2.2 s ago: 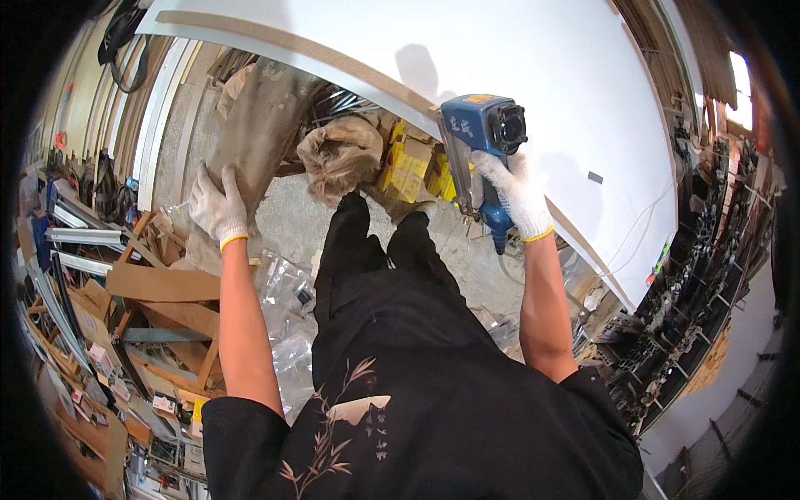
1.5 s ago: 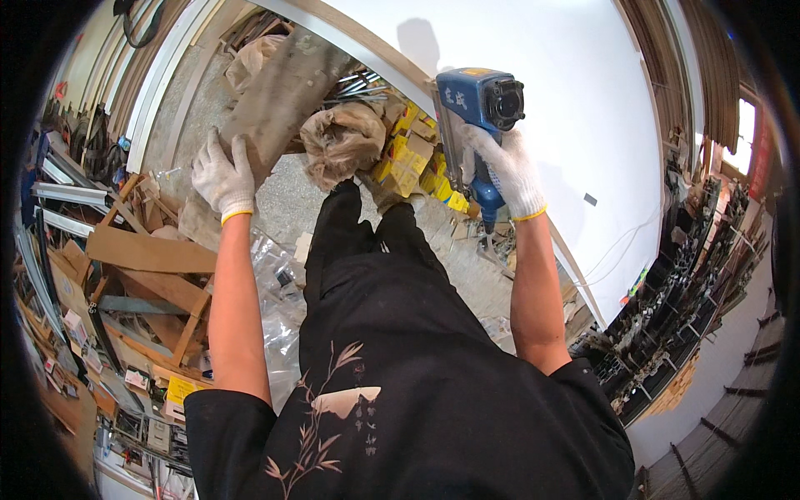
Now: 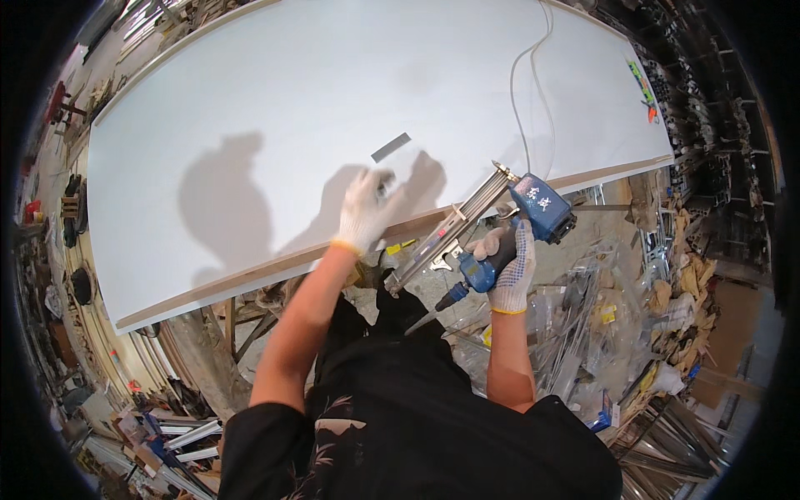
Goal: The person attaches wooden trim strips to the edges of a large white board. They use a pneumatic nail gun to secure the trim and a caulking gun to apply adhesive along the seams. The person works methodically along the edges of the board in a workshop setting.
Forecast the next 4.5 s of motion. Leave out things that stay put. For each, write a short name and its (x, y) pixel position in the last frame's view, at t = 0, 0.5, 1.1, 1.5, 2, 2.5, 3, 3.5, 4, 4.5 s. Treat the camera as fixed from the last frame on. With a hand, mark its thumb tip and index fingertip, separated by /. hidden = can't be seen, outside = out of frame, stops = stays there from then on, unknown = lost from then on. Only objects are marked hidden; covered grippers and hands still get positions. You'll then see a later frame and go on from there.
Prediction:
blue pneumatic nail gun: (498, 227) (470, 232) (467, 236) (448, 236) (424, 220) (227, 289) (218, 293) (209, 296) (191, 304) (180, 303)
gray strip of nails: (390, 147) (386, 139) (430, 212) (419, 207) hidden hidden hidden hidden hidden hidden
thin translucent air hose: (519, 119) (543, 141) (544, 149) (535, 152) (466, 191) (207, 359) (199, 354) (189, 359) (172, 375) (160, 380)
left hand: (403, 192)/(391, 181) (374, 151)/(367, 151) (425, 216)/(414, 216) (419, 216)/(407, 217) (303, 268)/(320, 263) (203, 328)/(201, 321) (207, 361)/(209, 359) stops
right hand: (528, 221)/(501, 218) (495, 225)/(471, 221) (493, 221)/(463, 235) (475, 218)/(451, 240) (462, 190)/(422, 187) (221, 289)/(236, 289) (210, 298)/(228, 298) (202, 302)/(222, 301) (187, 310)/(204, 308) (177, 309)/(191, 306)

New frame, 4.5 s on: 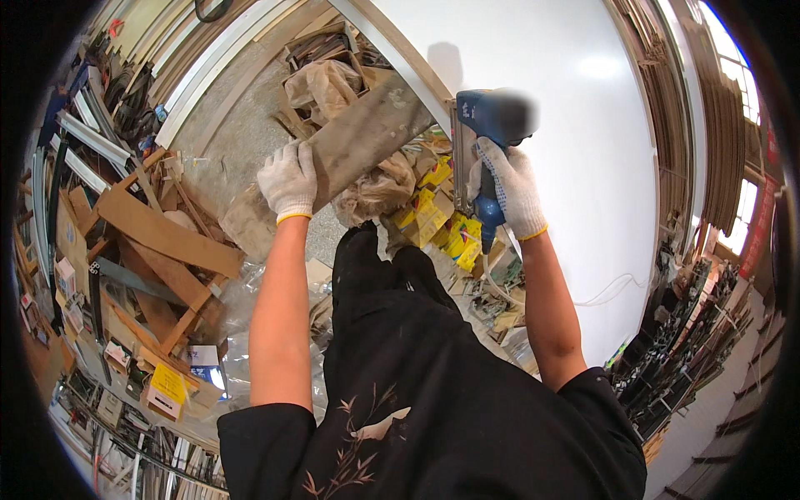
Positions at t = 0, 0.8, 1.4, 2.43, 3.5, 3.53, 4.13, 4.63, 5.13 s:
blue pneumatic nail gun: (485, 144) (462, 93) (438, 53) (398, 3) outside (407, 10) (481, 313) (523, 393) (504, 426)
thin translucent air hose: (594, 300) (599, 276) (600, 251) (604, 225) (617, 234) (615, 236) hidden hidden (558, 366)
left hand: (306, 146)/(298, 144) (311, 146)/(302, 149) (315, 148)/(306, 153) (320, 151)/(311, 154) (322, 147)/(314, 152) (321, 147)/(312, 152) (341, 155)/(314, 137) (479, 341)/(478, 332) (498, 373)/(498, 363)
right hand: (481, 144)/(475, 156) (454, 88)/(451, 100) (431, 49)/(428, 65) outside/(391, 13) outside/(393, 8) (389, 5)/(396, 20) (471, 326)/(485, 309) (515, 385)/(520, 383) (498, 425)/(497, 424)

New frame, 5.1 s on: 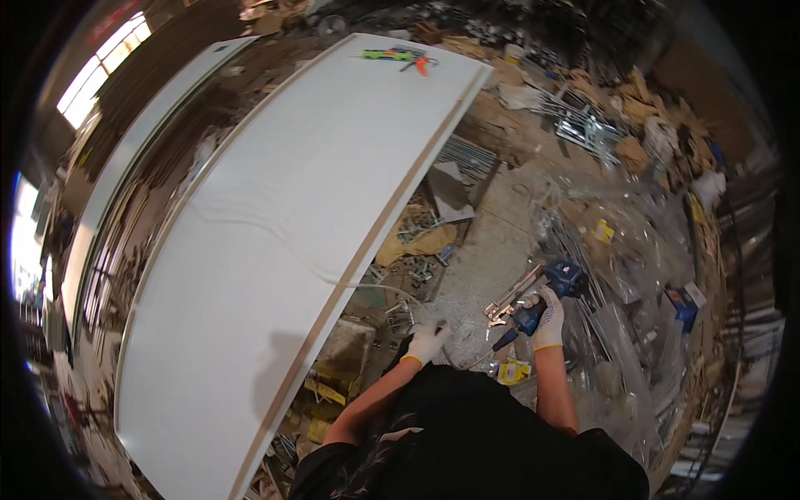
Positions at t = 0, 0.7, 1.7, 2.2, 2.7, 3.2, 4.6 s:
blue pneumatic nail gun: (535, 297) (573, 263) (488, 135) (486, 151) (492, 132) stops
short wooden trim strip: (460, 104) (460, 104) (460, 104) (460, 104) (460, 104) (430, 167) (442, 161)
thin translucent air hose: (369, 286) (430, 179) (406, 188) (400, 200) (414, 150) stops
left hand: (447, 328)/(440, 319) (464, 220)/(465, 226) (436, 191)/(437, 198) (445, 198)/(435, 213) (460, 161)/(452, 171) (463, 148)/(456, 153) (451, 131)/(442, 123)
right hand: (544, 289)/(541, 294) (574, 256)/(572, 258) (491, 134)/(488, 136) (489, 151)/(500, 171) (494, 101)/(491, 106) (478, 85)/(469, 82) (475, 77)/(479, 87)

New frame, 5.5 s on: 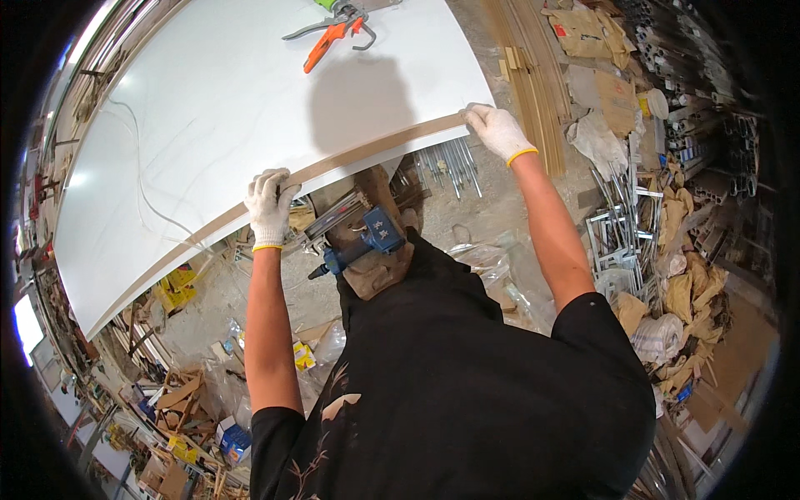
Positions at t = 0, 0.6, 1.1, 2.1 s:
right hand: (468, 113)/(469, 116) (465, 110)/(478, 108) (368, 117)/(386, 107) (372, 290)/(383, 283)

